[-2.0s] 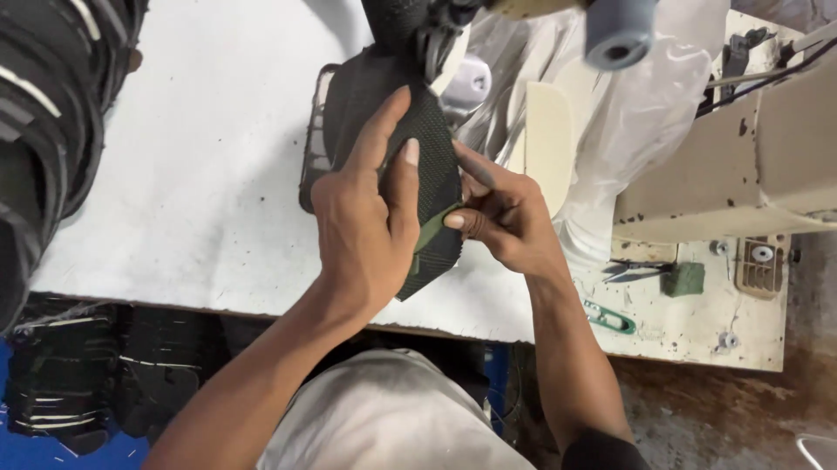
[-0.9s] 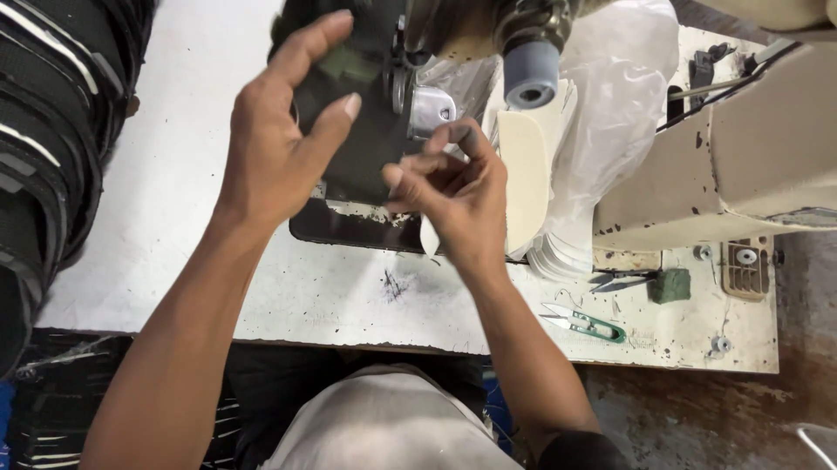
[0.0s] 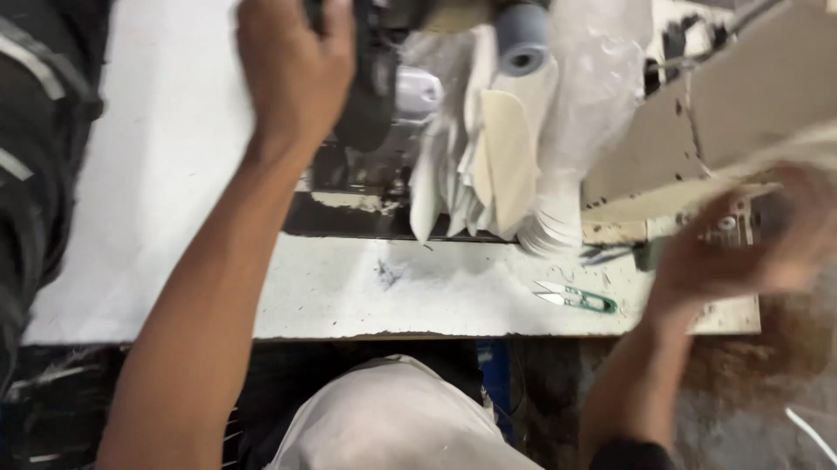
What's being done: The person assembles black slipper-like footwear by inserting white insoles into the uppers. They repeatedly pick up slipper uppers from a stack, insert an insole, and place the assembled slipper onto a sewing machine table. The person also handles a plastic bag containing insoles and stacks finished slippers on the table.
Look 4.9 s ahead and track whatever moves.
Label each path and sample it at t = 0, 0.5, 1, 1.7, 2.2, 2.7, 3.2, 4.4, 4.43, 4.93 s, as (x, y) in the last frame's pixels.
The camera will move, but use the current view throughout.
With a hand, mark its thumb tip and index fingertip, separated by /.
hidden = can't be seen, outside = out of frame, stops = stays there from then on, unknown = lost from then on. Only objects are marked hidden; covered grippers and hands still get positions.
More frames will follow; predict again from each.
black shoe upper with green strap: (356, 72) (269, 25) stops
black shoe upper with green strap: hidden outside outside (48, 198) (48, 198) (48, 198) (157, 191) (213, 258) (225, 260) (413, 213)
cream half-oval insole piece: (507, 157) (431, 140) (436, 132) (456, 195) (290, 289) (315, 279) (347, 309) (99, 341) (118, 340) hidden
left hand: outside outside outside (114, 354)/(69, 370) outside outside (185, 274)/(184, 261) (184, 297)/(105, 257) (191, 288)/(111, 238) (416, 188)/(398, 137)
right hand: (735, 189)/(757, 174) (491, 156)/(509, 127) (518, 135)/(528, 109) (541, 160)/(547, 151) (426, 218)/(430, 197) (423, 240)/(429, 221) (417, 266)/(418, 249) (269, 311)/(250, 255) (279, 308)/(260, 246) (459, 239)/(450, 171)

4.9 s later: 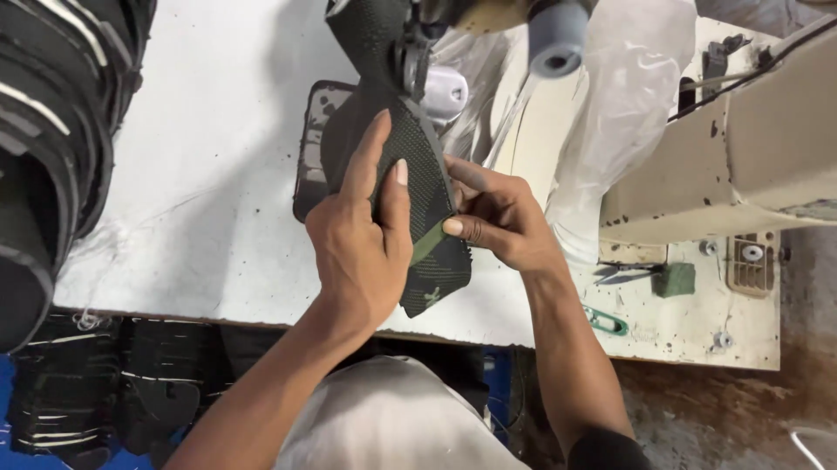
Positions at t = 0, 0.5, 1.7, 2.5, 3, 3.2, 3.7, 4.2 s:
black shoe upper with green strap: (399, 196) (386, 181) (364, 47) (354, 48) stops
black shoe upper with green strap: (24, 268) (24, 268) (24, 268) (24, 268) outside outside (199, 215) (154, 254)
cream half-oval insole piece: (547, 131) (547, 131) (547, 131) (543, 93) (552, 145) (543, 136) (498, 254) (289, 245)
left hand: (397, 167)/(379, 115) (366, 111)/(360, 67) (384, 17)/outside (63, 177)/outside unknown
right hand: (445, 225)/(438, 157) (427, 216)/(428, 158) (820, 202)/outside (530, 151)/(586, 110) (579, 162)/(589, 159) (565, 169)/(577, 159) (520, 254)/(527, 235) (348, 248)/(351, 238)

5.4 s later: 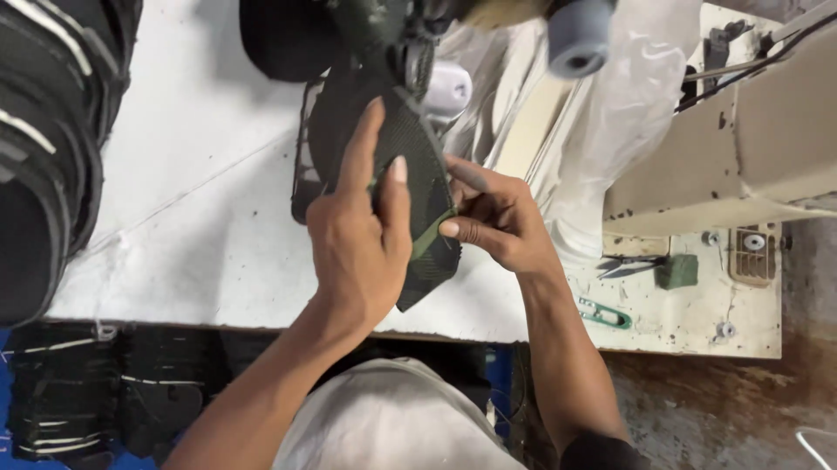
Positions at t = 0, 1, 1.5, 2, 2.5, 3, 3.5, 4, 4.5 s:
black shoe upper with green strap: (366, 29) (366, 29) outside outside outside outside outside outside hidden
black shoe upper with green strap: (386, 183) (415, 98) (433, 56) (425, 29) (371, 39) (410, 65) stops
black shoe upper with green strap: (3, 200) (3, 200) (3, 200) (3, 200) (3, 200) (3, 200) (13, 219) (16, 233) (287, 172)
cream half-oval insole piece: hidden hidden hidden hidden hidden hidden (563, 121) (659, 113) (567, 167)
left hand: (395, 165)/(369, 104) (418, 121)/(430, 68) (436, 29)/outside (418, 20)/outside outside (265, 160)/(259, 151) outside (1, 211)/outside (284, 274)/(268, 248)
right hand: (443, 230)/(441, 158) (456, 144)/(498, 127) unknown

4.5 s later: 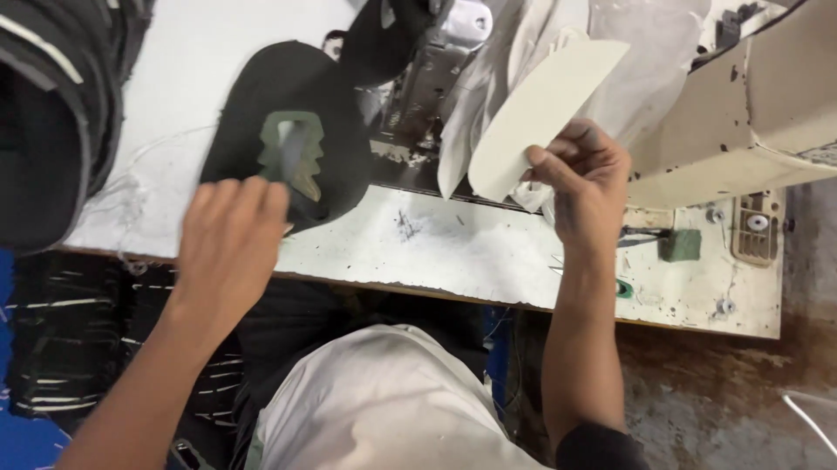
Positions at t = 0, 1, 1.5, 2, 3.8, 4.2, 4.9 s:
black shoe upper with green strap: (288, 137) (215, 169) (359, 152) (442, 124) (405, 27) outside outside
black shoe upper with green strap: (37, 157) (37, 157) (37, 157) (37, 157) (37, 157) (37, 157) (72, 85)
left hand: (283, 225)/(268, 196) (212, 207)/(183, 191) (353, 126)/(341, 77) (446, 77)/(447, 28) outside outside outside
right hand: (535, 153)/(544, 131) (284, 215)/(273, 203) (400, 201)/(395, 137) (473, 185)/(473, 120) (601, 124)/(623, 101) (555, 116)/(582, 77) (573, 123)/(572, 74)

